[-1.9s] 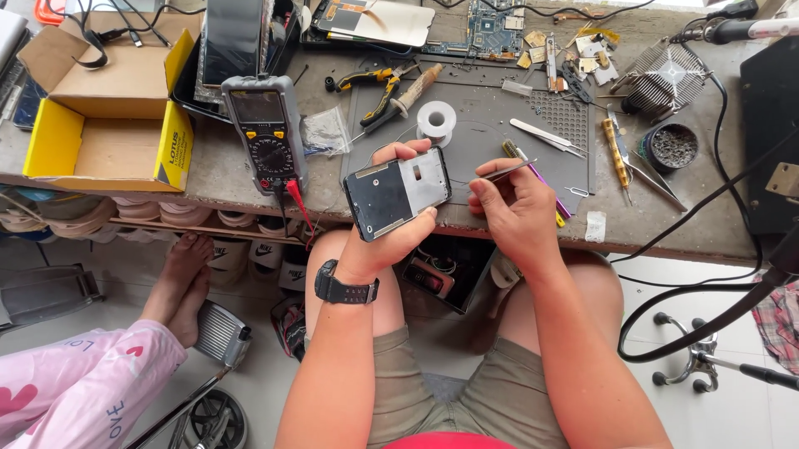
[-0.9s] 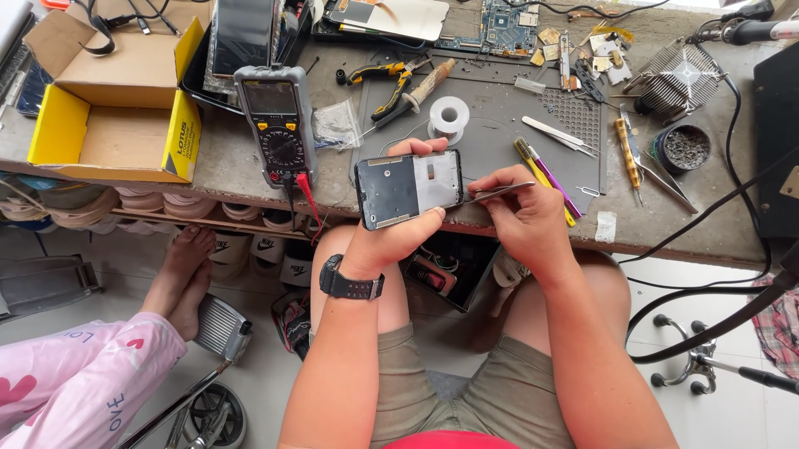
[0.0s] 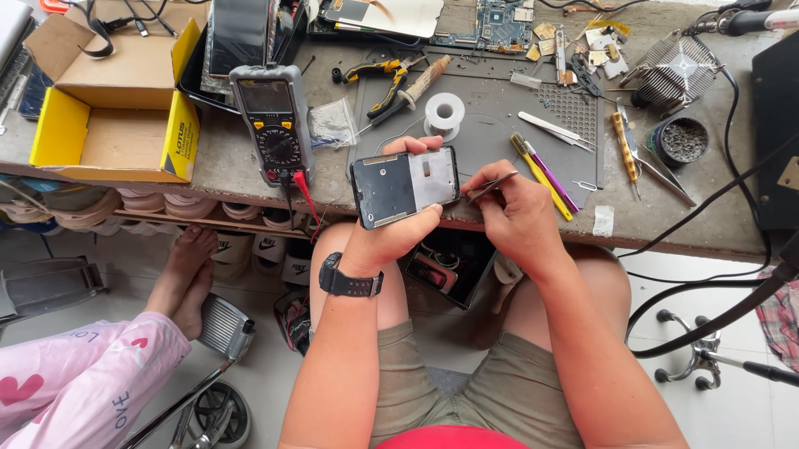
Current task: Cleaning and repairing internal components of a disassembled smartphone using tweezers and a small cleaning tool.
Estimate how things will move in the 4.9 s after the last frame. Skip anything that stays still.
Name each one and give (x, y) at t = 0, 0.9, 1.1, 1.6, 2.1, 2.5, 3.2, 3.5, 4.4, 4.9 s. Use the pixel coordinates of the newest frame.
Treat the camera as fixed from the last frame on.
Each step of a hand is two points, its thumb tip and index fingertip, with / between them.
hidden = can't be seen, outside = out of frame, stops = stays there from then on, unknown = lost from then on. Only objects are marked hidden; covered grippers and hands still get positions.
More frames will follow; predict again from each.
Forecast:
disassembled smartphone frame: (404, 186) (405, 186) (404, 189) (407, 197) (414, 208) stops
left hand: (435, 205)/(420, 153) (439, 204)/(416, 154) (440, 206)/(417, 157) (440, 208)/(419, 162) (444, 216)/(429, 178) stops

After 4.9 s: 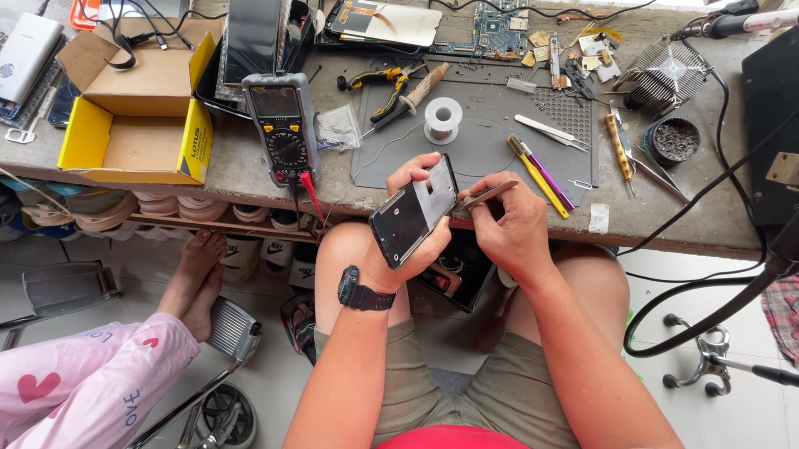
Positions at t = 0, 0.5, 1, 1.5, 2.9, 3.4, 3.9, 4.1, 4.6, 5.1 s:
metal tweezers: (488, 193) (488, 195) (489, 197) (489, 197) (534, 182) (503, 196) (499, 196) (498, 196) (496, 189) (497, 187)
right hand: (472, 196)/(474, 197) (471, 199)/(474, 198) (472, 200)/(474, 198) (472, 199)/(474, 197) (505, 183)/(511, 172) (479, 201)/(491, 190) (475, 200)/(487, 189) stops

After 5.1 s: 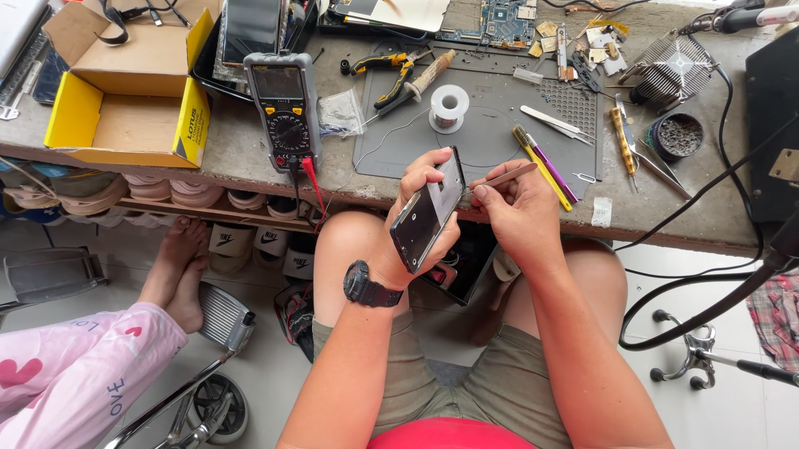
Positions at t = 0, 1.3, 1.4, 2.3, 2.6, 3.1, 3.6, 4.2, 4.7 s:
disassembled smartphone frame: (428, 208) (406, 199) (404, 200) (391, 197) (379, 196) (337, 207) (344, 210) (368, 205) (378, 198)
metal tweezers: (503, 178) (546, 170) (549, 173) hidden hidden hidden hidden (524, 197) (539, 207)
small yellow cleaning brush: (542, 168) (542, 168) (542, 168) (547, 152) (520, 171) (434, 226) (499, 198) (461, 246) (475, 260)
left hand: (452, 212)/(438, 183) (446, 205)/(410, 169) (446, 204)/(408, 168) (433, 204)/(395, 168) (426, 201)/(381, 166) (394, 200)/(332, 175) (398, 206)/(338, 182) (415, 207)/(369, 177) (423, 200)/(379, 167)
right hand: (480, 188)/(488, 179) (519, 179)/(516, 173) (524, 179)/(519, 173) (555, 168)/(561, 162) (533, 174)/(521, 171) (477, 213)/(471, 201) (527, 183)/(522, 177) (504, 202)/(504, 198) (518, 216)/(512, 205)

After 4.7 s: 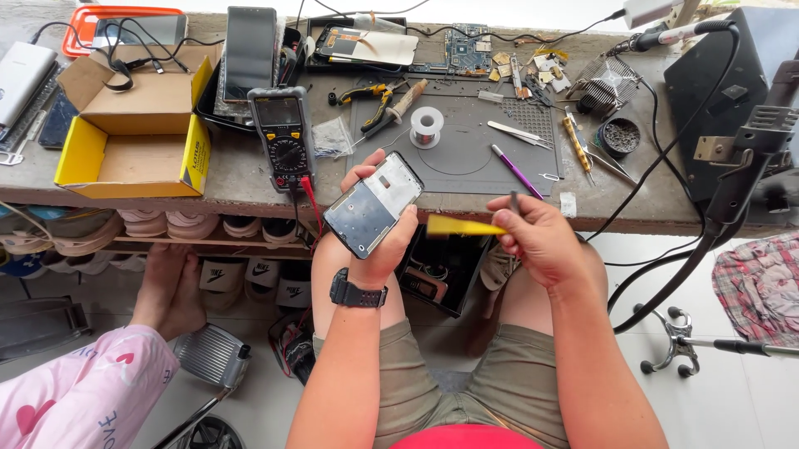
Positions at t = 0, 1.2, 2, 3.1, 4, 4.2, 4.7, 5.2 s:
disassembled smartphone frame: (373, 205) (391, 216) (391, 217) (395, 217) stops
small yellow cleaning brush: (466, 227) (446, 197) (453, 216) (467, 218) (470, 223) (470, 243) (472, 222) (464, 236)
left hand: (413, 203)/(372, 177) (422, 211)/(396, 194) (429, 215)/(397, 193) (431, 237)/(412, 192) (429, 253)/(429, 199) (424, 249)/(419, 196) stops
right hand: (497, 213)/(491, 205) (466, 223)/(453, 220) (477, 224)/(466, 230) (498, 204)/(490, 203) (492, 206)/(496, 211) (494, 225)/(491, 230) (501, 211)/(494, 217) (489, 227)/(488, 239)

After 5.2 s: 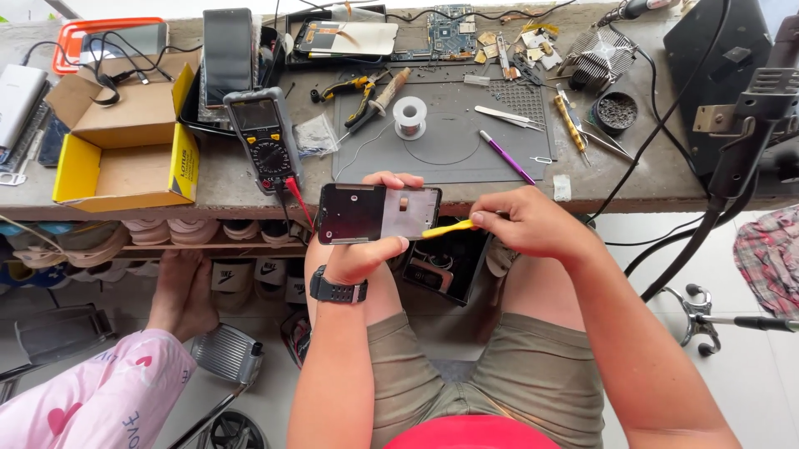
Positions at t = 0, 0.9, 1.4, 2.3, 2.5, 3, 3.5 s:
disassembled smartphone frame: (378, 215) (384, 214) (370, 208) (367, 208) (366, 205) stops
small yellow cleaning brush: (451, 228) (464, 208) (467, 192) (469, 177) (458, 194) (439, 214) (487, 142)
left hand: (409, 242)/(400, 192) (410, 235)/(406, 192) (403, 230)/(388, 183) (402, 234)/(382, 180) (403, 234)/(380, 177) (395, 232)/(373, 172) (396, 230)/(371, 171)
right hand: (476, 217)/(476, 229) (492, 202)/(500, 212) (497, 189)/(491, 193) (502, 180)/(493, 185) (490, 189)/(481, 194) (470, 208)/(461, 214) (516, 156)/(507, 158)

